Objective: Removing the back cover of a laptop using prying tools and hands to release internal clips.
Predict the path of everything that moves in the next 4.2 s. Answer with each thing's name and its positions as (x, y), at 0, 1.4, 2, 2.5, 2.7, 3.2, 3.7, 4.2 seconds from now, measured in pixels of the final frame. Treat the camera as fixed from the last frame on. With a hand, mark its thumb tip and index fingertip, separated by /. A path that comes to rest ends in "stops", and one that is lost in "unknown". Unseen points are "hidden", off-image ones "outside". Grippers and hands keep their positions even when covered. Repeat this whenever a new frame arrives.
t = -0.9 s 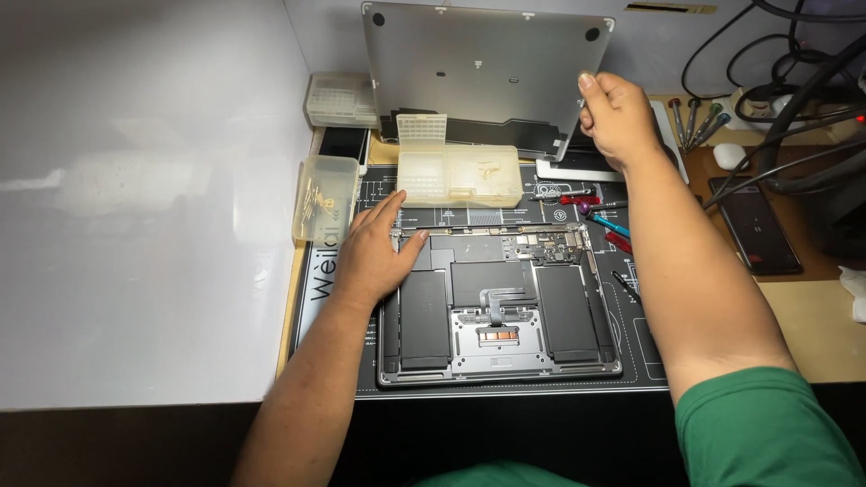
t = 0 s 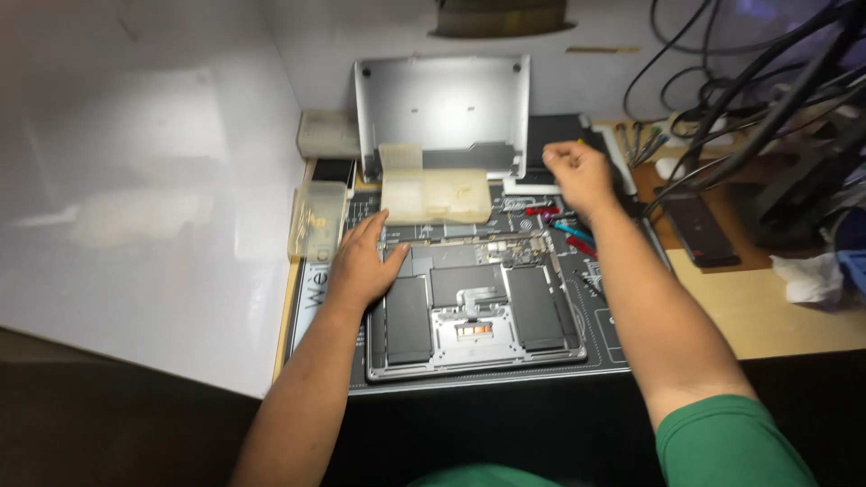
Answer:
left hand: (405, 249)/(386, 213) (405, 248)/(387, 212) (405, 246)/(387, 210) (404, 247)/(389, 213) (402, 245)/(390, 217) (403, 238)/(390, 218) (414, 240)/(397, 200) (404, 235)/(399, 207)
right hand: (546, 155)/(547, 150) (532, 129)/(525, 136) (530, 130)/(522, 133) (529, 135)/(527, 130) (531, 139)/(539, 128) (481, 219)/(475, 196) (485, 223)/(481, 204) (484, 212)/(480, 198)

